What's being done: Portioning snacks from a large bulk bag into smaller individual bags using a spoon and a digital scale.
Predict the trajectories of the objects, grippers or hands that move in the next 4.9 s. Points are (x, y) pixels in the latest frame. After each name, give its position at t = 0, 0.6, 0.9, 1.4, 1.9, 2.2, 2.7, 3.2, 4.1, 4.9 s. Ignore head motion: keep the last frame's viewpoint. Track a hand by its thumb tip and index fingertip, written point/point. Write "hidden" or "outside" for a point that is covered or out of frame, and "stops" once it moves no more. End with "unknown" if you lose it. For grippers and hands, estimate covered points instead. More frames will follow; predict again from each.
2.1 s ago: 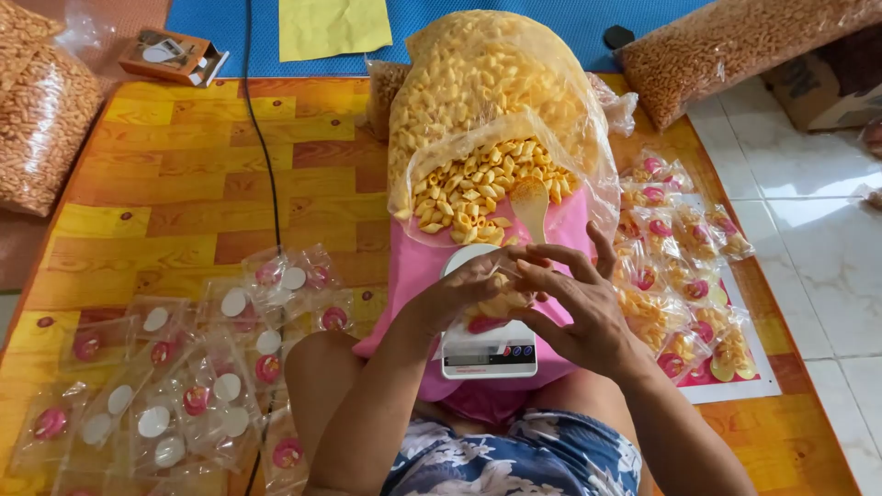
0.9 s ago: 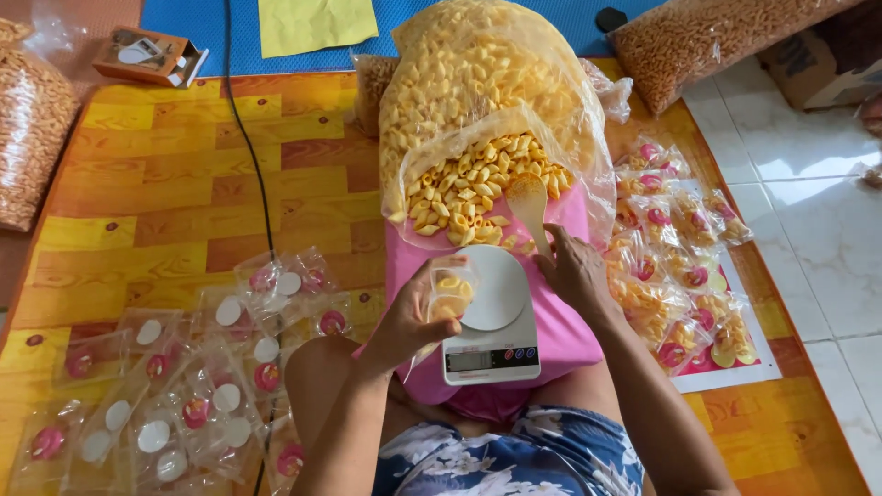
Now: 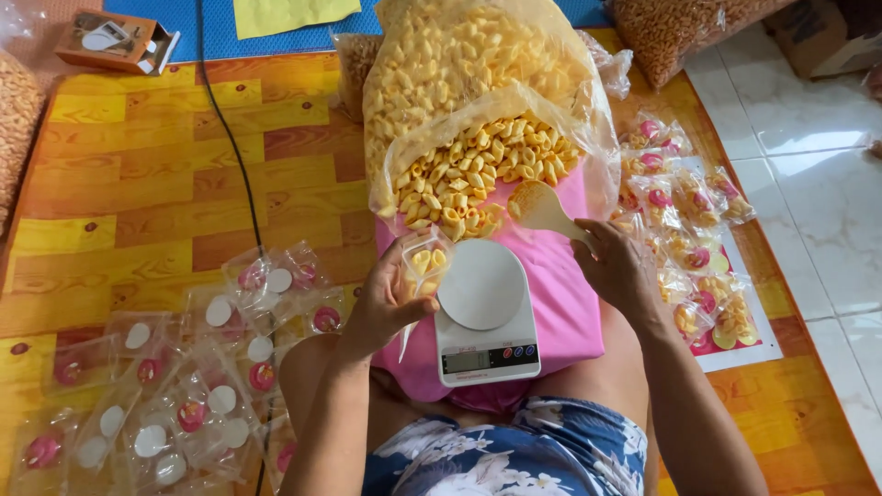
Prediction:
cream plastic spoon: (551, 216) (530, 233) (534, 218) (571, 199) (543, 171) (527, 151) (560, 174) (535, 213) stops
small clear pouch with pink label: (422, 273) (421, 267) (438, 240) (463, 200) (476, 194) (475, 181) (444, 156) (369, 205) (417, 279) (480, 287)
left hand: (442, 311)/(435, 232) (450, 299)/(428, 226) (484, 276)/(441, 204) (486, 227)/(456, 161) (503, 221)/(469, 156) (511, 208)/(460, 147) (478, 166)/(438, 126) (425, 218)/(356, 165) (436, 318)/(433, 233) (492, 323)/(487, 267)
right hand: (572, 250)/(575, 226) (557, 259)/(556, 237) (559, 244)/(558, 227) (609, 223)/(603, 198) (585, 176)/(584, 166) (567, 190)/(572, 183) (584, 207)/(588, 178) (476, 222)/(477, 210) (424, 271)/(423, 253) (497, 282)/(505, 274)

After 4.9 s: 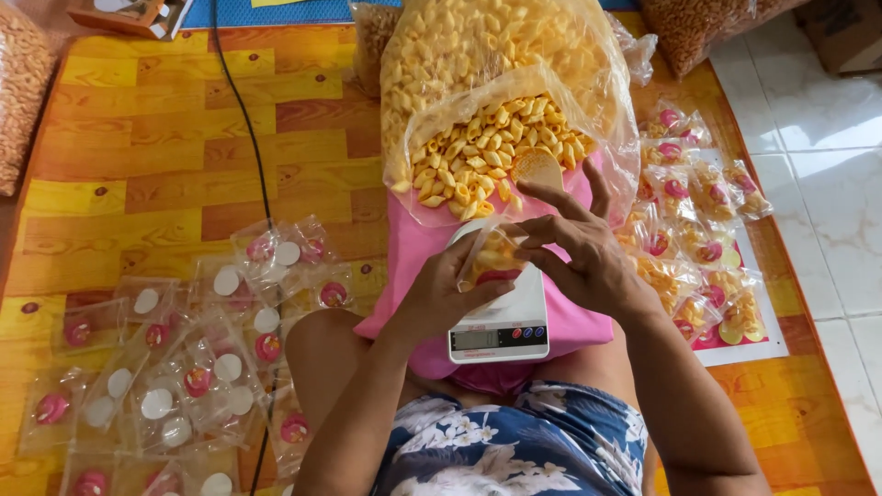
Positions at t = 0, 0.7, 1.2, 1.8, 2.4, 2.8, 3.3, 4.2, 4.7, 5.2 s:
small clear pouch with pink label: (493, 259) (502, 304) (504, 347) (502, 302) (502, 278) (503, 248) (492, 258) (487, 259) (487, 259) (656, 252)
left hand: (503, 296)/(500, 239) (515, 314)/(525, 277) (483, 312)/(539, 341) (503, 276)/(506, 275) (516, 266)/(505, 232) (481, 264)/(512, 254) (459, 289)/(464, 254) (384, 256)/(400, 232) (308, 244)/(311, 245) (341, 283)/(307, 265)
right hand: (512, 253)/(520, 245) (524, 296)/(527, 271) (545, 310)/(545, 302) (548, 271)/(551, 271) (550, 254)/(552, 257) (586, 232)/(569, 200) (557, 241)/(570, 210) (581, 261)/(589, 239) (553, 267)/(547, 291) (721, 284)/(713, 282)

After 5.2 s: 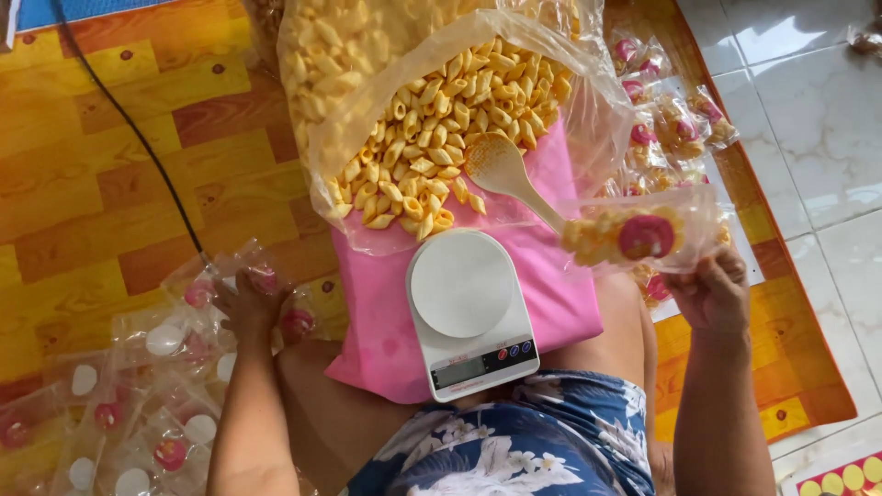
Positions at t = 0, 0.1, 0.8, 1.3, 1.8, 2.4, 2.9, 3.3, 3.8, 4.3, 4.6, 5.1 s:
small clear pouch with pink label: (637, 234) (670, 213) (643, 270) stops
small clear pouch with pink label: (201, 291) (201, 291) (196, 317) (441, 422) (444, 355) (421, 398) (430, 410) (432, 422) (437, 429) (428, 405) (402, 389) (399, 383)
left hand: (291, 290)/(248, 275) (293, 292)/(256, 275) (201, 367)/(158, 308) (360, 480)/(434, 392) (473, 481)/(419, 366) (445, 419)/(430, 361) (447, 434)/(455, 358) (468, 445)/(460, 367) (467, 472)/(448, 361) (458, 415)/(433, 344) (439, 403)/(404, 353) (434, 399)/(402, 346)
right hand: (709, 263)/(701, 262) (734, 255)/(730, 263) (652, 276)/(656, 252) (509, 350)/(502, 309) (527, 328)/(532, 277) (493, 389)/(503, 347) (461, 444)/(470, 429) (462, 438)/(460, 422) (473, 450)/(473, 444) (464, 451)/(430, 398) (541, 227)/(549, 201) (550, 202)/(549, 173)

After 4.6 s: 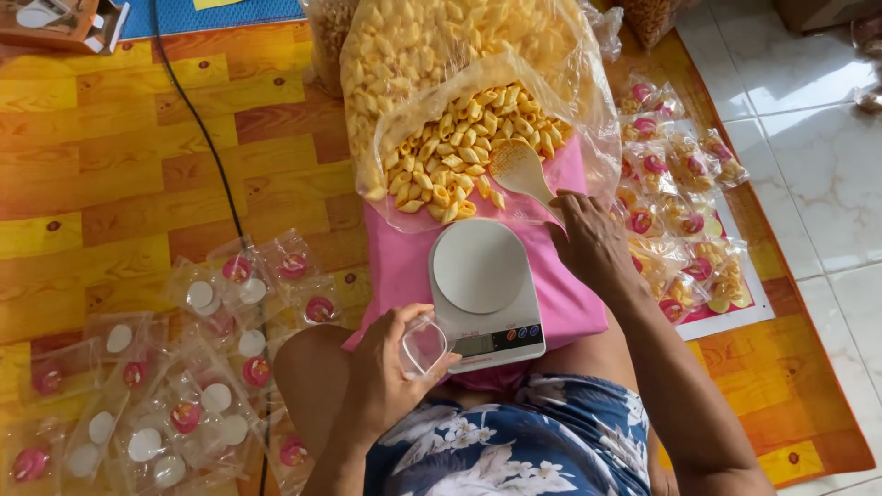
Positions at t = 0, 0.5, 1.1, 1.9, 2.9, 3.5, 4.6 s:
cream plastic spoon: (532, 182) (534, 175) (541, 203) (526, 214) (517, 201) (510, 173) (509, 178)
small clear pouch with pink label: (423, 346) (420, 341) (413, 336) (424, 284) (416, 263) stops
left hand: (455, 361)/(427, 311) (450, 358)/(426, 305) (443, 352)/(416, 301) (464, 297)/(420, 246) (459, 265)/(404, 223) (467, 274)/(420, 230) (462, 270)/(415, 226)
right hand: (549, 226)/(556, 203) (558, 206)/(557, 180) (571, 217)/(568, 204) (569, 249)/(562, 225) (557, 241)/(549, 221) (525, 200)/(529, 185) (534, 211)/(536, 190)

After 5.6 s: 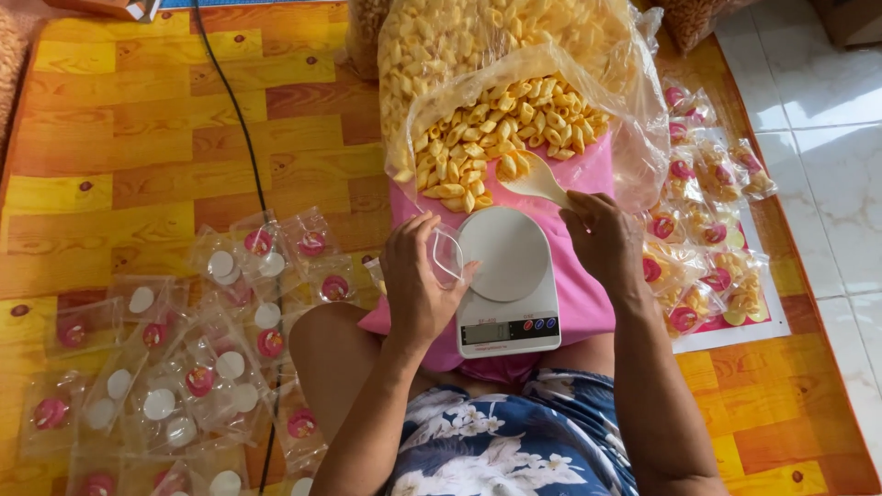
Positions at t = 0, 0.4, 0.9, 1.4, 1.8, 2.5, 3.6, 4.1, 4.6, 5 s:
cream plastic spoon: (540, 183) (535, 222) (542, 207) (534, 176) (543, 183) (532, 259) (554, 187) (538, 176) (541, 223) (518, 247)
right hand: (564, 217)/(567, 196) (577, 259)/(574, 232) (580, 245)/(575, 234) (550, 201)/(553, 190) (566, 216)/(572, 196) (589, 284)/(579, 263) (587, 198)/(581, 199) (563, 204)/(564, 185) (588, 250)/(582, 227) (559, 269)/(554, 266)

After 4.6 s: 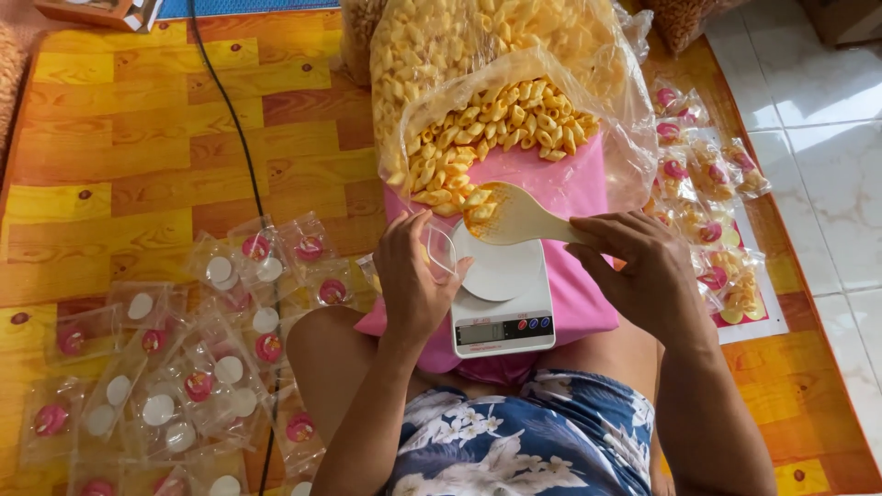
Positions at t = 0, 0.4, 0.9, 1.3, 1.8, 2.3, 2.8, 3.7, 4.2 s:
cream plastic spoon: (529, 220) (506, 244) (507, 236) (529, 175) (535, 167) (486, 168) (455, 130) (515, 114) (608, 176)
small clear pouch with pink label: (437, 252) (435, 252) (433, 251) (434, 252) (410, 244) (415, 217) (395, 244) (404, 251) (410, 243)
left hand: (474, 261)/(430, 213) (468, 263)/(428, 211) (471, 260)/(424, 214) (473, 258)/(425, 214) (449, 246)/(400, 204) (449, 232)/(425, 177) (435, 263)/(401, 204) (441, 265)/(399, 209) (456, 258)/(409, 196)
right hand: (576, 246)/(569, 223) (546, 265)/(541, 262) (550, 273)/(541, 250) (569, 198)/(559, 188) (564, 192)/(558, 179) (526, 184)/(515, 171) (486, 155)/(475, 145) (527, 146)/(526, 123) (643, 196)/(643, 196)

